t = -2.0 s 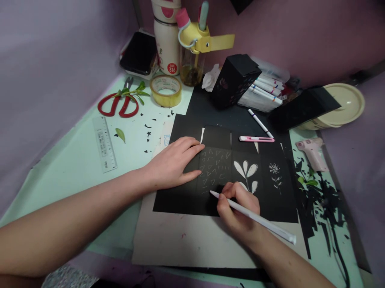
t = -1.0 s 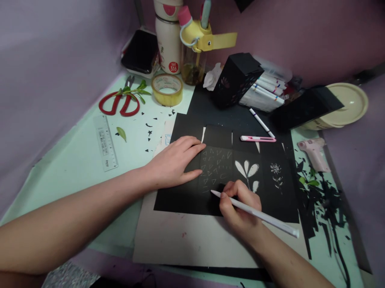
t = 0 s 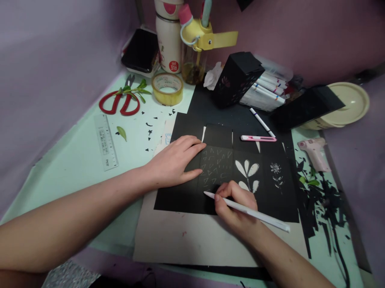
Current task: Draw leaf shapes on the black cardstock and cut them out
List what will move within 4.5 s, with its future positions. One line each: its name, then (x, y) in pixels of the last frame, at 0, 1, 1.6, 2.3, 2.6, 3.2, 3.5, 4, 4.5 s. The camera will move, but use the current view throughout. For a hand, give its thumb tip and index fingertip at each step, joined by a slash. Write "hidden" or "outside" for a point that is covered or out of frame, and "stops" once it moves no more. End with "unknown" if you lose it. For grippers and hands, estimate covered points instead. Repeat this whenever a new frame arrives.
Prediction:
white mechanical pencil: (247, 210) (293, 205) (305, 198) (264, 216) (263, 216) (263, 215) (261, 215) stops
right hand: (215, 196)/(223, 205) (258, 184)/(265, 197) (267, 177)/(267, 177) (234, 196)/(239, 203) (231, 195)/(235, 202) (231, 194)/(235, 201) (230, 195)/(234, 201) (227, 195)/(232, 202) (229, 196)/(234, 204)

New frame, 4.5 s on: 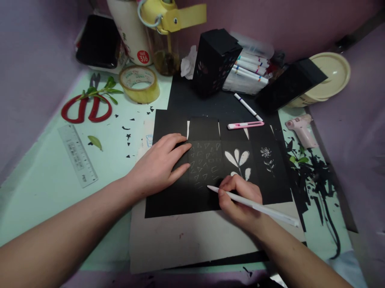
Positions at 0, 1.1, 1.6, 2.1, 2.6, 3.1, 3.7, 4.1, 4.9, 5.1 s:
white mechanical pencil: (253, 205) (257, 202) (258, 202) (253, 206) (259, 204) (278, 219) (274, 197) (264, 201) (262, 200) (260, 200)
right hand: (221, 191)/(227, 198) (223, 185)/(228, 194) (225, 187)/(231, 197) (221, 191)/(225, 200) (223, 188)/(231, 198) (239, 190)/(243, 197) (239, 184)/(241, 190) (229, 188)/(235, 193) stops

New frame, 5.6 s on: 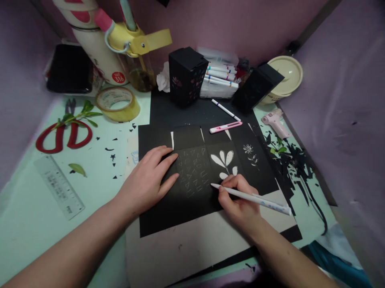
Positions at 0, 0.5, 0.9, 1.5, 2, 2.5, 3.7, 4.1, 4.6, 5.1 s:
white mechanical pencil: (251, 198) (254, 196) (251, 202) (253, 202) (251, 198) (273, 200) (231, 174) (232, 176) (246, 169) hidden
left hand: (178, 173)/(177, 156) (178, 173)/(177, 156) (178, 173)/(177, 156) (177, 173)/(177, 156) (177, 172)/(177, 156) (177, 173)/(178, 155) (176, 170)/(178, 156) (176, 172)/(178, 159) (178, 177)/(180, 165) (156, 152)/(150, 137)
right hand: (221, 188)/(226, 194) (222, 188)/(229, 195) (219, 192)/(225, 199) (220, 191)/(228, 198) (221, 189)/(229, 197) (248, 179)/(245, 173) (225, 172)/(224, 166) (226, 175)/(225, 167) (240, 165)/(239, 151) unknown

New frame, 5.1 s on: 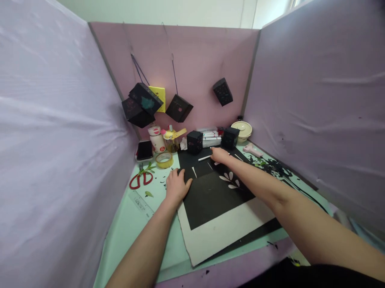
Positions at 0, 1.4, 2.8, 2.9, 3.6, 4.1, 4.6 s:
pink craft knife: hidden (231, 164) (236, 165) (236, 165) (240, 156) (239, 157) (231, 156)
black cardstock with leaf cutouts: (218, 189) (229, 185) (229, 185) (229, 185) (227, 184) (227, 182) (225, 181)
left hand: (188, 177)/(184, 170) (158, 157)/(152, 153) (198, 180)/(198, 173) (216, 197)/(214, 188) (231, 225)/(226, 200) (223, 205)/(218, 186) (225, 208)/(219, 188)

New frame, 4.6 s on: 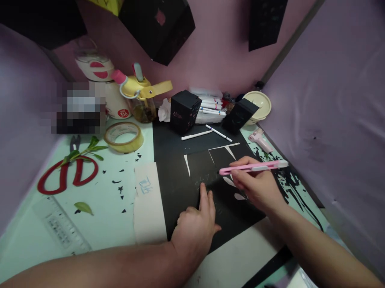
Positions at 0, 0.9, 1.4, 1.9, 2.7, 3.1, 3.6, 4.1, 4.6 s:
pink craft knife: (253, 167) (228, 180) (228, 181) (227, 182) (230, 188) (229, 188) (227, 192) (227, 197) (228, 198)
left hand: (214, 228)/(210, 195) (220, 230)/(213, 196) (220, 230)/(213, 195) (194, 197)/(196, 179) (198, 212)/(199, 182) stops
right hand: (229, 170)/(231, 169) (211, 176)/(213, 181) (210, 176)/(212, 182) (209, 177)/(209, 182) (212, 181)/(212, 185) (211, 181)/(211, 186) (208, 183)/(209, 188) (209, 184)/(209, 191) (210, 185)/(211, 192)

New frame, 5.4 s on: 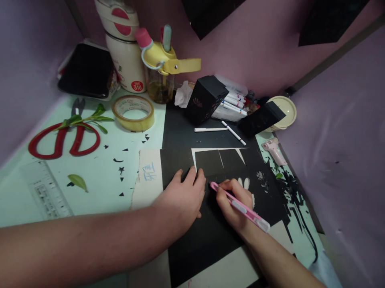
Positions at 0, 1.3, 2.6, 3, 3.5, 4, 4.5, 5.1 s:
pink craft knife: (240, 206) (235, 206) (235, 207) (236, 207) (236, 206) (234, 205) (248, 205) (246, 196)
black cardstock with leaf cutouts: (228, 198) (228, 198) (228, 198) (228, 198) (228, 198) (228, 198) (226, 199) (227, 209)

